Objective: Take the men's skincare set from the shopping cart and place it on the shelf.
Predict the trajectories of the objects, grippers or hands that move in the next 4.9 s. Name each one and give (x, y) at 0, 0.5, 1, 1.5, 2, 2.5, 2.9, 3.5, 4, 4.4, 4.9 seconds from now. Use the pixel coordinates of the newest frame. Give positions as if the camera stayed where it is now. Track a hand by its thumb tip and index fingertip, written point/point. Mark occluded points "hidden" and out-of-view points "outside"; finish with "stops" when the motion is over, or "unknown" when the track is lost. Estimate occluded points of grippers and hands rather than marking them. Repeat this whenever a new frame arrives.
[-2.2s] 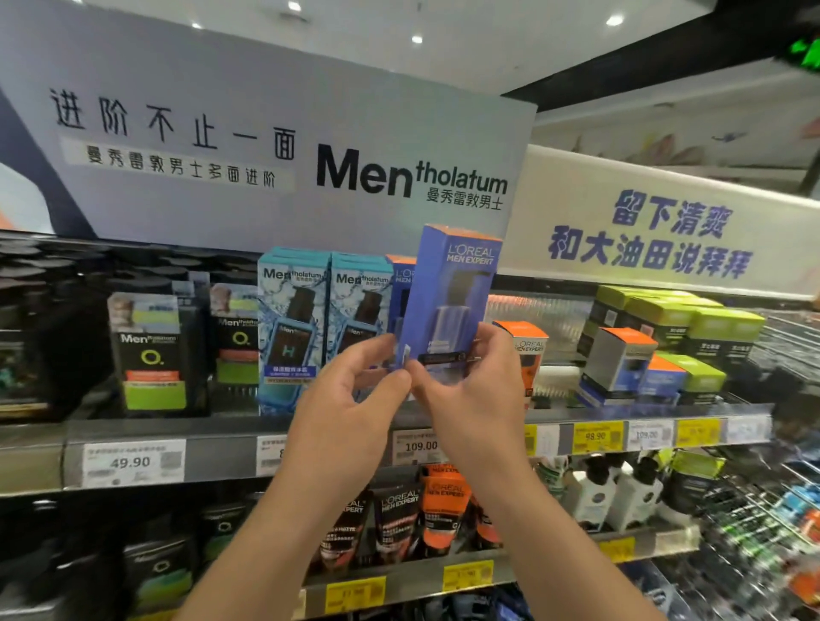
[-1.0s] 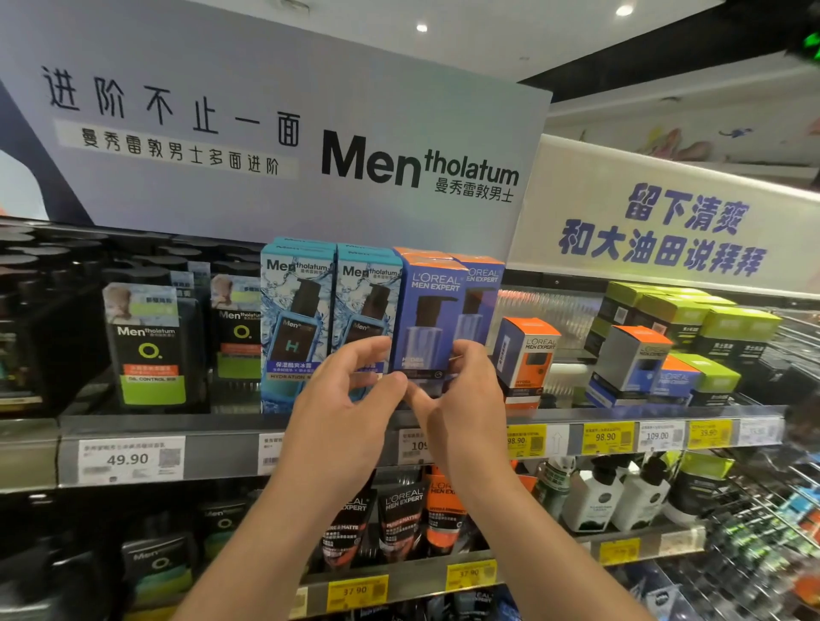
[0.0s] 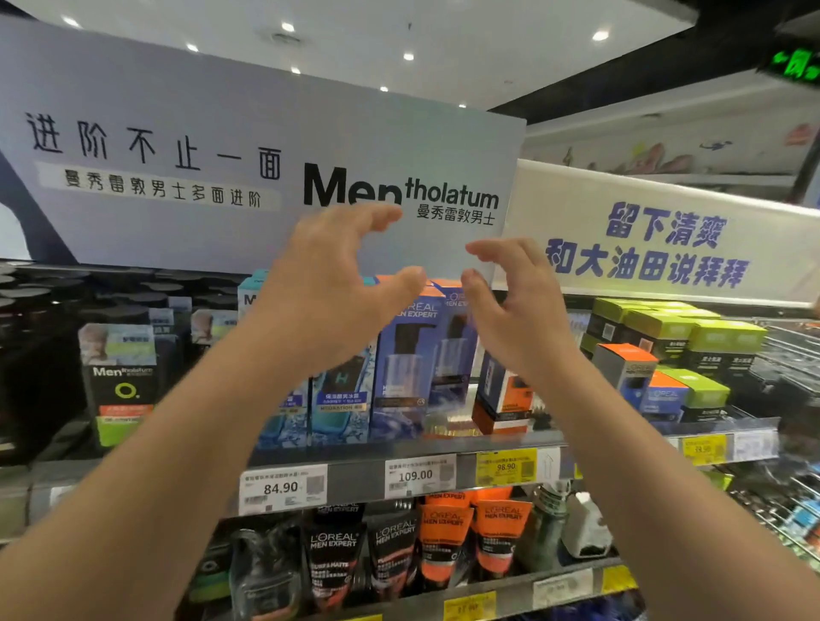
left hand: (421, 266)/(403, 207) (438, 253)/(438, 250) (422, 275)/(424, 281) (419, 272)/(419, 273) (466, 217)/(449, 209) (594, 219)/(573, 180) (816, 554)/(789, 464) outside outside outside outside
right hand: (470, 270)/(467, 247) (457, 295)/(449, 271) (454, 295)/(449, 271) (456, 289)/(452, 272) (484, 269)/(488, 243) (584, 300)/(583, 267) (800, 540)/(777, 485) outside outside outside outside

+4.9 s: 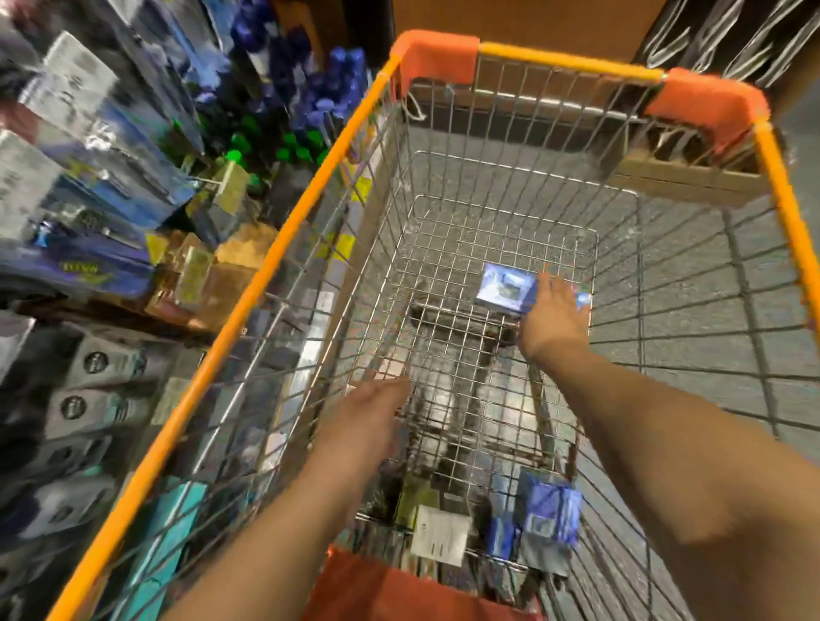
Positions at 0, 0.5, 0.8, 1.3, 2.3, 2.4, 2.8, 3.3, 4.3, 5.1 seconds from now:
tall blue L'Oreal box: (523, 291) (503, 332) (486, 335) (412, 423) hidden hidden hidden hidden hidden hidden
left hand: (412, 371)/(416, 376) (409, 398)/(421, 395) (408, 405)/(425, 403) (313, 488)/(341, 369) unknown
right hand: (526, 330)/(550, 273) (537, 349)/(537, 320) (484, 364)/(508, 349) (375, 456)/(445, 432) unknown

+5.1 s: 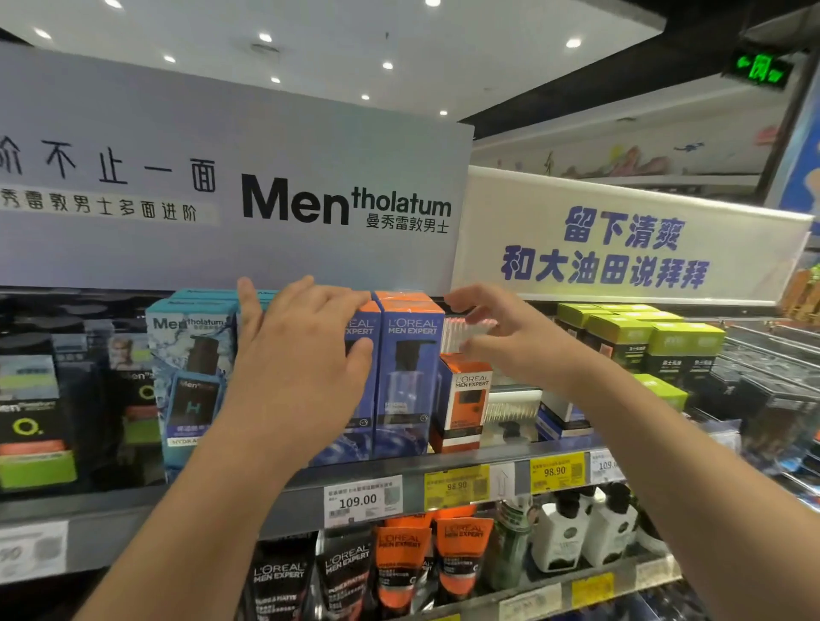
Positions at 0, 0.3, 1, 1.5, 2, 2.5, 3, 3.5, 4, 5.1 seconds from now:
tall blue L'Oreal box: (407, 378) (407, 378) (405, 379) (403, 375) (403, 372) (405, 396) (405, 396) (405, 396) (405, 396) hidden
left hand: (366, 327)/(366, 274) (369, 324)/(371, 276) (372, 295)/(379, 248) (370, 348)/(367, 256) (374, 345)/(355, 305) (412, 325)/(419, 277) (427, 329)/(424, 300) (458, 319)/(437, 247) (680, 433)/(644, 312) unknown
right hand: (451, 345)/(441, 301) (451, 381)/(437, 345) (423, 351)/(430, 312) (408, 361)/(397, 321) (408, 358)/(397, 323) (443, 401)/(439, 352) (447, 396)/(437, 347) (456, 389)/(470, 331) (624, 459)/(643, 391) unknown

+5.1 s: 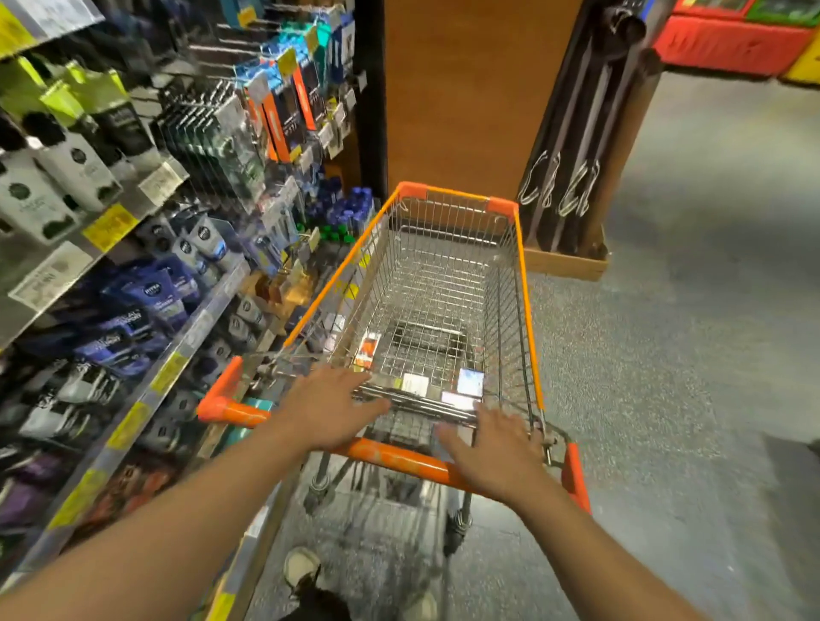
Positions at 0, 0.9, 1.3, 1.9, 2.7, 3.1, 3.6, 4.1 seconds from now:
orange-trimmed shopping cart: (423, 327) (439, 252) (431, 215) (437, 210) (434, 232) stops
small orange L'Oreal box: (366, 350) (366, 350) (366, 350) (366, 350) (366, 350) (394, 261) (395, 256) (413, 216)
left hand: (396, 402)/(368, 374) (424, 305)/(402, 281) (426, 264)/(408, 250) (427, 242)/(411, 250) (395, 235)/(393, 244) (391, 259)/(385, 266) (389, 265)/(388, 273) (393, 232)/(390, 236)
right hand: (437, 423)/(474, 397) (454, 324)/(481, 306) (458, 281)/(478, 268) (459, 256)/(471, 267) (409, 260)/(423, 248) (389, 286)/(402, 260) (397, 275)/(400, 262) (406, 236)/(412, 238)

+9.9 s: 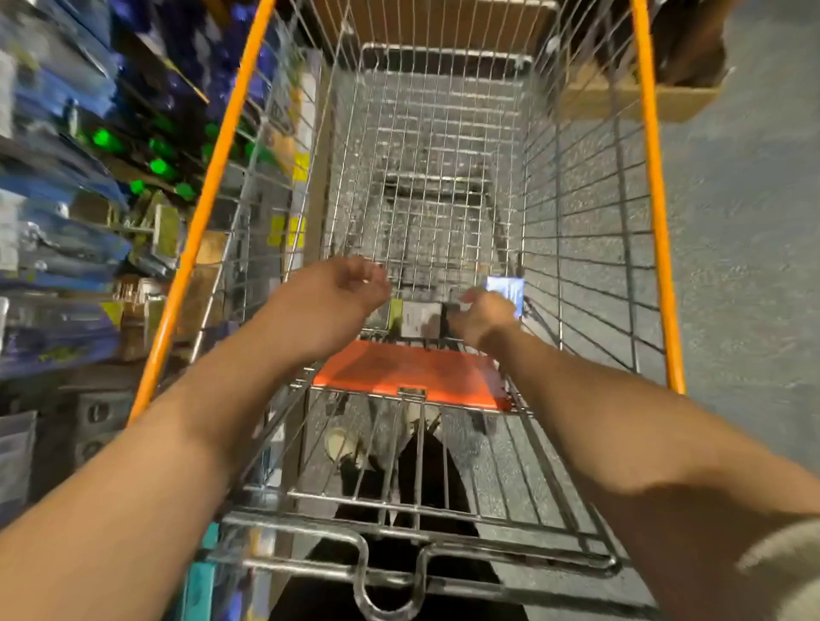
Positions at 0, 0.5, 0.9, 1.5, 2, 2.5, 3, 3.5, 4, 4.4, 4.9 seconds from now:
small blue and silver L'Oreal box: hidden hidden hidden (465, 323) (385, 319) hidden hidden hidden hidden hidden hidden
left hand: (392, 281)/(388, 286) (396, 303)/(391, 296) (401, 305)/(394, 295) (395, 287)/(391, 283) (278, 318)/(297, 289) unknown
right hand: (456, 314)/(462, 305) (465, 329)/(469, 313) (469, 330)/(471, 312) (473, 316)/(472, 298) (378, 349)/(392, 296) unknown

